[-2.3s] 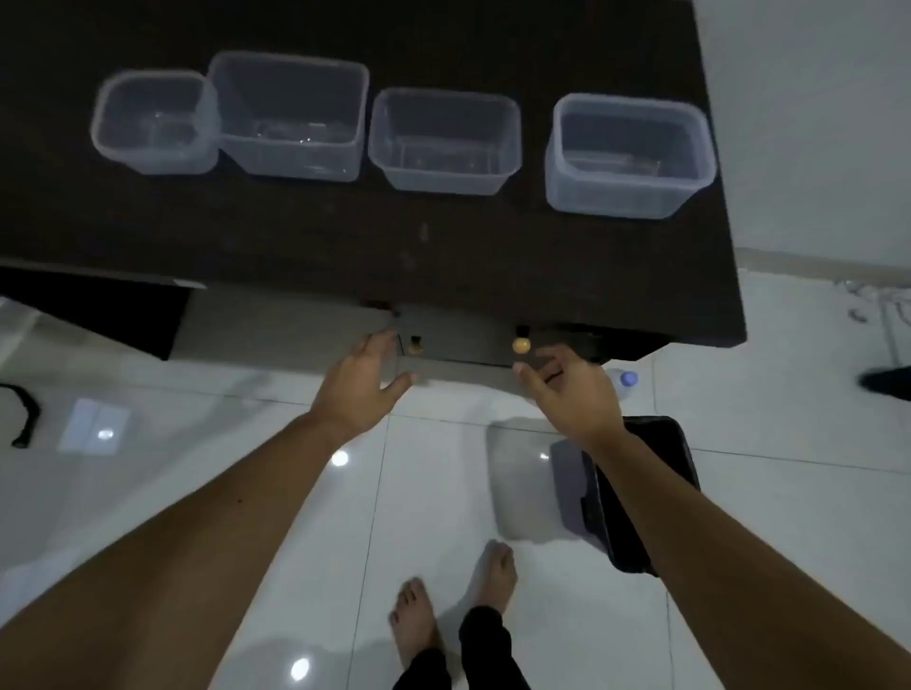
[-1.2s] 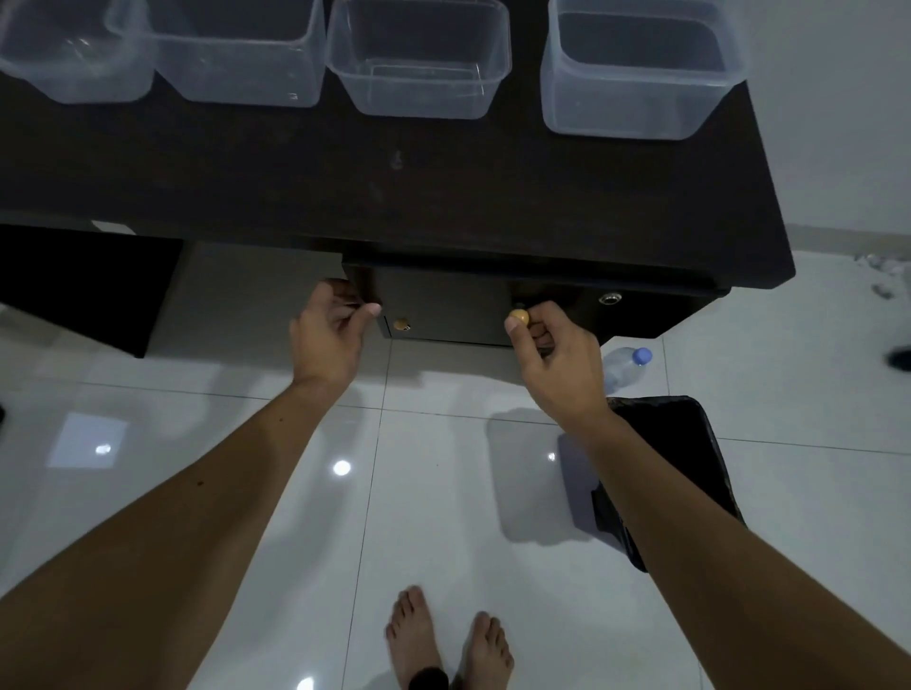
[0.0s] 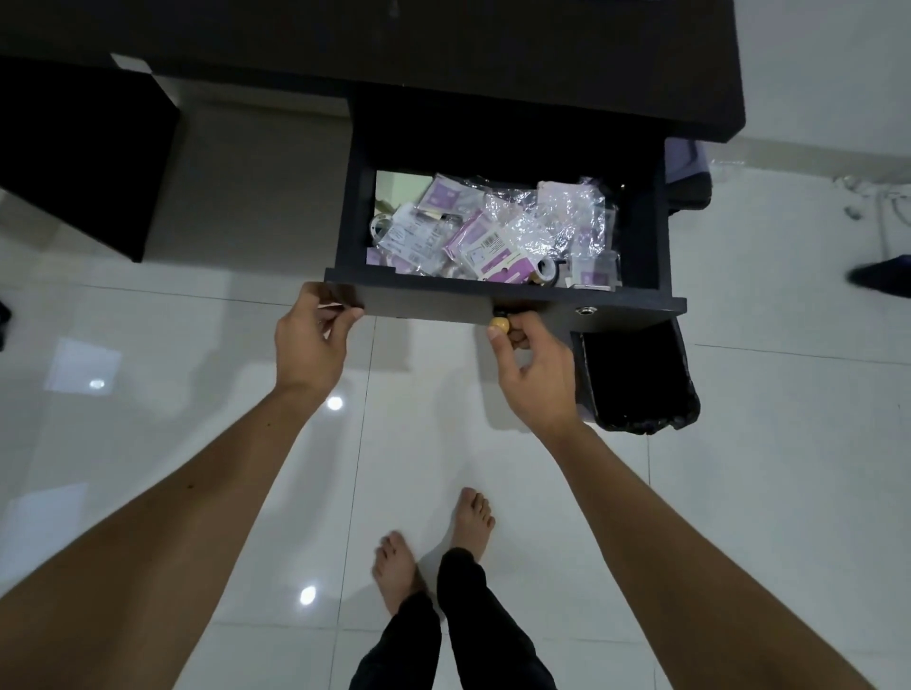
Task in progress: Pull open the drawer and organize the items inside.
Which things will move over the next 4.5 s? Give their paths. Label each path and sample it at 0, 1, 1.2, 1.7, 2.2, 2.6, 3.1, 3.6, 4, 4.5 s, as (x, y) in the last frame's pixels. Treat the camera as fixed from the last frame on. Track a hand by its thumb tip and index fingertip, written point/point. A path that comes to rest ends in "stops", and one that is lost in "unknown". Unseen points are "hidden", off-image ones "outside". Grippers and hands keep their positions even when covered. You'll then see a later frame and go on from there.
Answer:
bunch of clear and purple plastic wrappers: (495, 232) (495, 232) (495, 232) (500, 240) (487, 247) (485, 227) (488, 222) (469, 246) (469, 255) (472, 241)
left hand: (358, 308)/(339, 295) (433, 235)/(410, 190) (460, 251)/(452, 214) (485, 251)/(470, 235) (455, 260)/(460, 228) (454, 224)/(480, 167) (461, 174)/(484, 176) (439, 251)/(477, 191) (437, 252)/(464, 213) (444, 249)/(471, 205)
right hand: (497, 327)/(506, 335) (574, 249)/(585, 233) (558, 245)/(566, 226) (523, 254)/(530, 252) (550, 243)/(551, 206) (578, 205)/(573, 196) (517, 225)/(528, 212) (481, 195)/(498, 171) (477, 216)/(497, 178) (548, 176)/(556, 172)

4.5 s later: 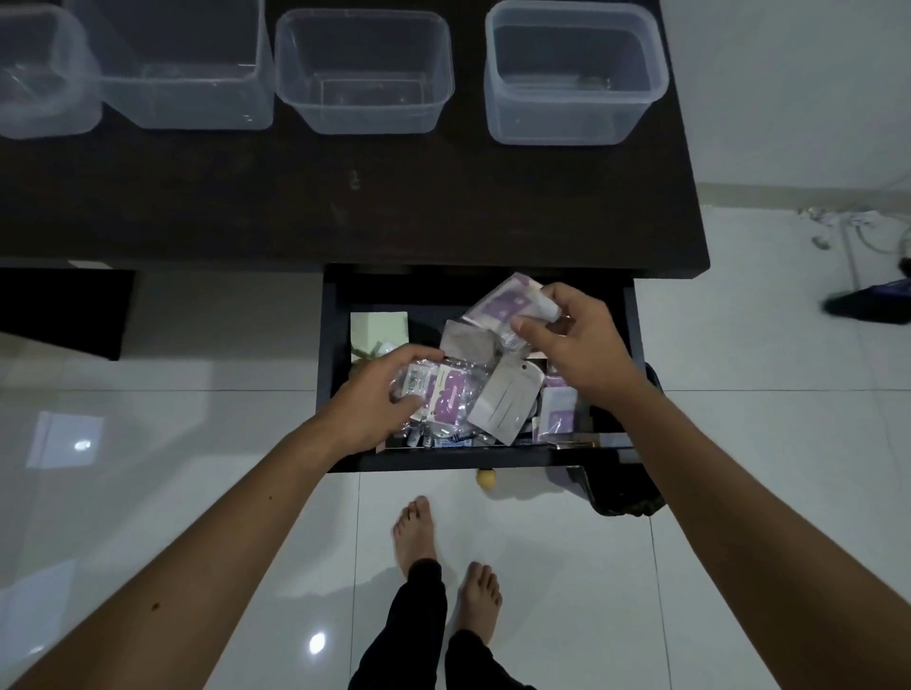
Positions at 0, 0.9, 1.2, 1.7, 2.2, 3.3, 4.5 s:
bunch of clear and purple plastic wrappers: (448, 394) (487, 386) (486, 386) (447, 379) (442, 370) (456, 382) (444, 371)
left hand: (421, 398)/(444, 355) (493, 379)/(492, 333) (486, 387)/(491, 336) (431, 363)/(446, 323) (428, 352)/(431, 328) (455, 390)/(458, 344) (425, 370)/(444, 346)
right hand: (519, 326)/(526, 319) (502, 393)/(514, 351) (501, 402)/(506, 355) (526, 403)/(533, 351) (563, 343)/(552, 333) (513, 360)/(521, 339) (530, 362)/(522, 358)

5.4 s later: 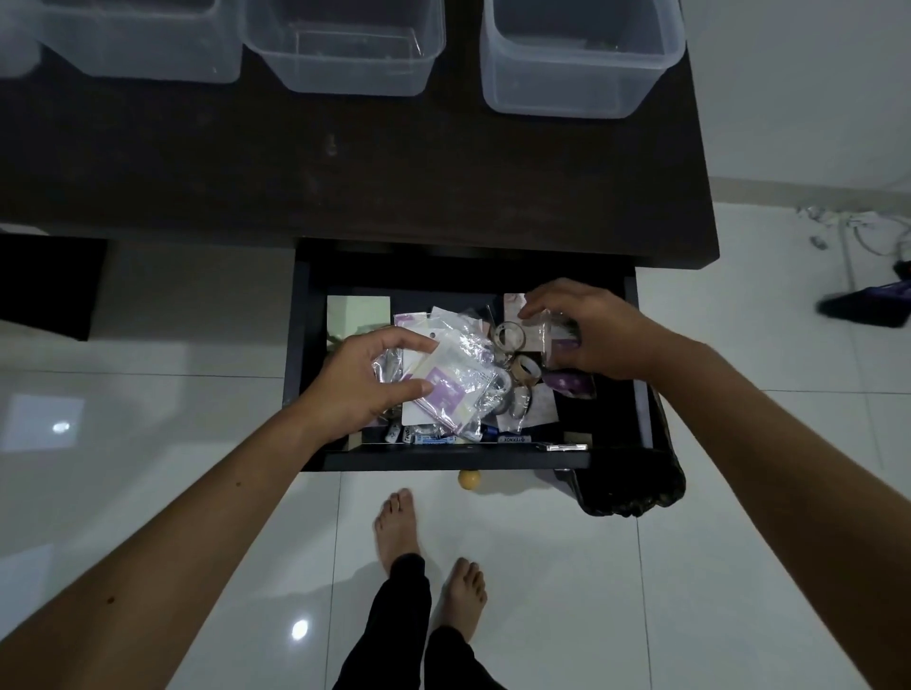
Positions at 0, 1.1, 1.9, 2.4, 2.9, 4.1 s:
bunch of clear and purple plastic wrappers: (444, 376) (439, 374) (436, 365) (442, 368) (372, 327) (252, 366)
left hand: (430, 387)/(433, 348) (427, 386)/(433, 347) (422, 373)/(433, 325) (438, 362)/(439, 327) (361, 334)/(361, 287) (241, 381)/(227, 332)
right hand: (558, 357)/(526, 318) (554, 378)/(542, 339) (571, 333)/(566, 321) (455, 350)/(468, 335) (488, 390)/(487, 349) (381, 377)/(392, 339)

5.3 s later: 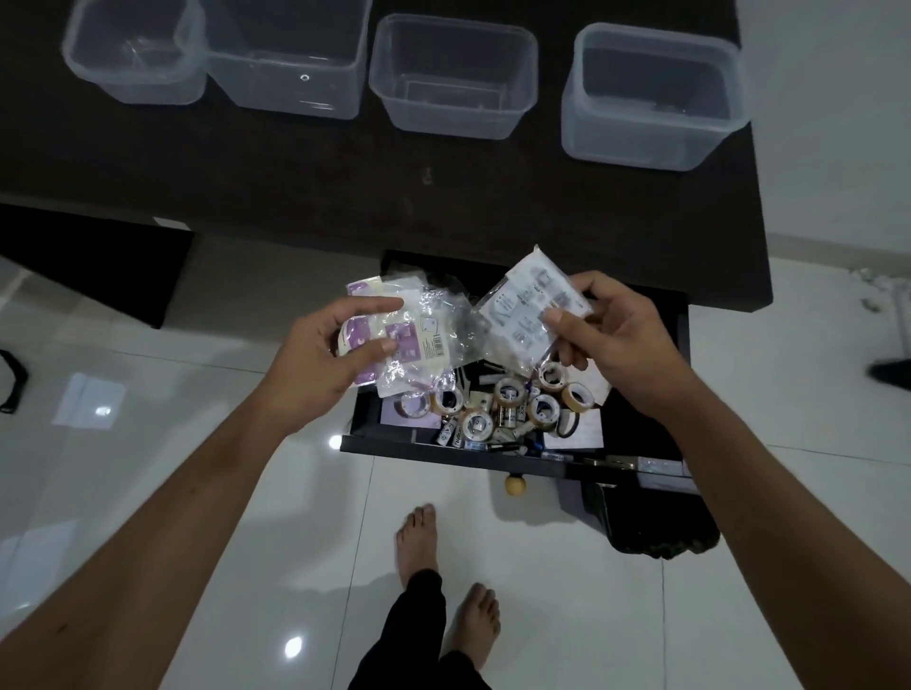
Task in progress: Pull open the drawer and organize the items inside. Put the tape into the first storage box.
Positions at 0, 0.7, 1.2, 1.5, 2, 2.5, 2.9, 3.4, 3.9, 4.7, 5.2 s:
bunch of clear and purple plastic wrappers: (410, 337) (605, 318) (756, 371) (842, 428) (821, 487) (731, 492) (708, 494) hidden hidden hidden hidden
tall stack of tape rolls: (576, 397) (576, 397) (576, 397) (576, 397) (576, 397) (576, 397) (576, 397) (576, 397) (576, 397) (562, 375) (553, 375)
left hand: (395, 342)/(399, 303) (595, 334)/(599, 282) (749, 367)/(716, 309) (838, 437)/(783, 368) (806, 480)/(784, 445) (729, 490)/(680, 439) (723, 510)/(683, 453) (857, 532)/(828, 454) (547, 393)/(548, 342) (510, 413)/(518, 373) (509, 398)/(511, 359)
right hand: (550, 317)/(550, 307) (631, 330)/(676, 288) (771, 381)/(792, 323) (848, 446)/(867, 393) (823, 496)/(845, 457) (754, 498)/(785, 459) (766, 518)/(790, 481) (842, 493)/(871, 440) (642, 397)/(654, 341) (559, 393)/(558, 355) (552, 394)/(544, 361)

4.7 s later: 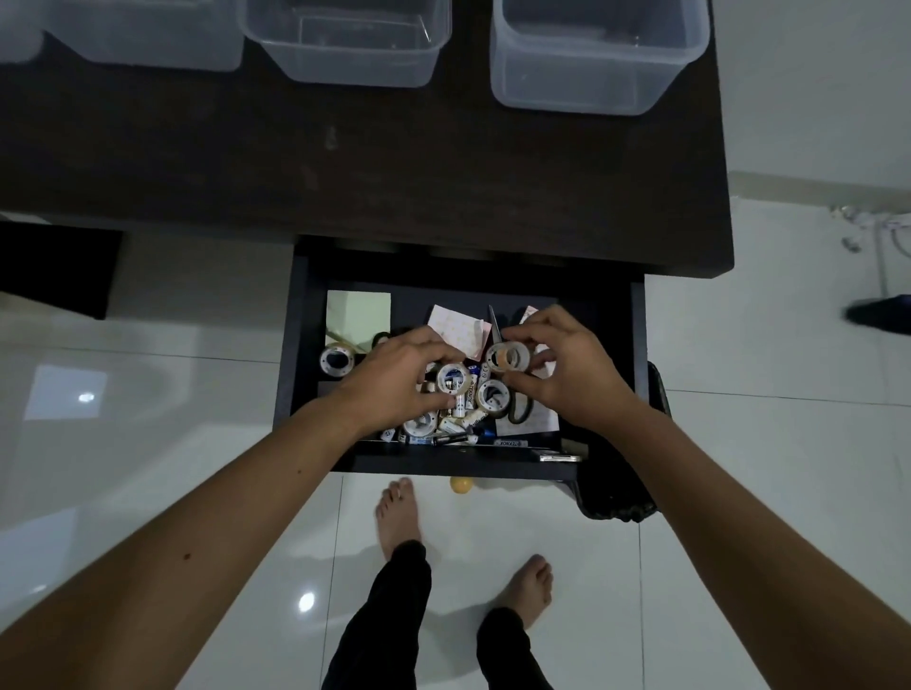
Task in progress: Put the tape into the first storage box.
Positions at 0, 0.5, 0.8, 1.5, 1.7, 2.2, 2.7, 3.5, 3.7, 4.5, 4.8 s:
short stack of tape rolls: (453, 378) (446, 364) (464, 377) (489, 403) (489, 403) (344, 343) (316, 355) (302, 365) (293, 363) (285, 368) (274, 369)
tall stack of tape rolls: (510, 357) (501, 357) (504, 355) (541, 346) (538, 352) (462, 385) (424, 413) (387, 383) (386, 386) (368, 383) (351, 397)
left hand: (455, 401)/(464, 357) (451, 387)/(453, 344) (475, 398)/(474, 359) (498, 433)/(502, 379) (494, 428)/(502, 377) (358, 375)/(356, 322) (332, 385)/(321, 332) (321, 391)/(304, 339) (314, 389)/(297, 337) (305, 393)/(287, 341) (295, 397)/(277, 346)
right hand: (506, 378)/(504, 335) (499, 378)/(490, 343) (500, 376)/(488, 338) (541, 366)/(533, 323) (534, 374)/(529, 332) (463, 407)/(448, 366) (432, 431)/(390, 405) (391, 407)/(363, 372) (389, 411)/(360, 371) (360, 414)/(342, 371) (361, 419)/(330, 386)

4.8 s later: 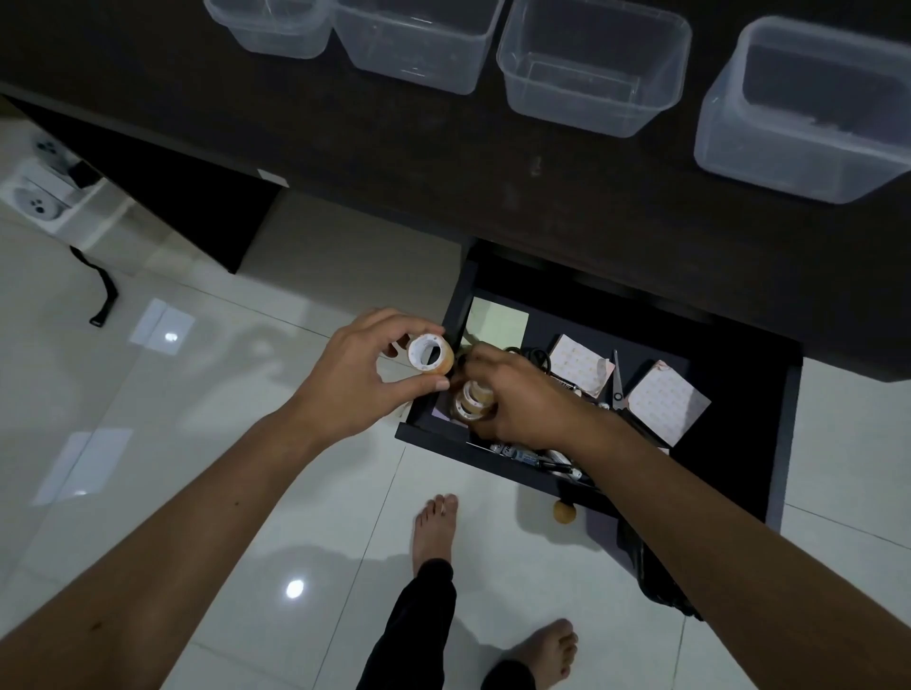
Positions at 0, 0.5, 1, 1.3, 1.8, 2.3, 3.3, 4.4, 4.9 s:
short stack of tape rolls: (431, 354) (443, 364) (475, 366) (471, 365) (480, 370) (528, 374) (440, 233) outside outside
tall stack of tape rolls: (474, 400) (493, 394) (565, 411) (574, 409) (578, 415) (616, 408) (723, 328) outside outside
left hand: (444, 384)/(438, 335) (457, 392)/(450, 342) (467, 388)/(481, 357) (450, 372)/(475, 351) (466, 378)/(478, 355) (530, 395)/(543, 351) (440, 271)/(458, 212) outside outside
right hand: (478, 423)/(457, 384) (483, 418)/(479, 380) (551, 431)/(547, 391) (557, 428)/(556, 388) (563, 435)/(562, 392) (597, 431)/(601, 383) (695, 376)/(695, 302) outside outside

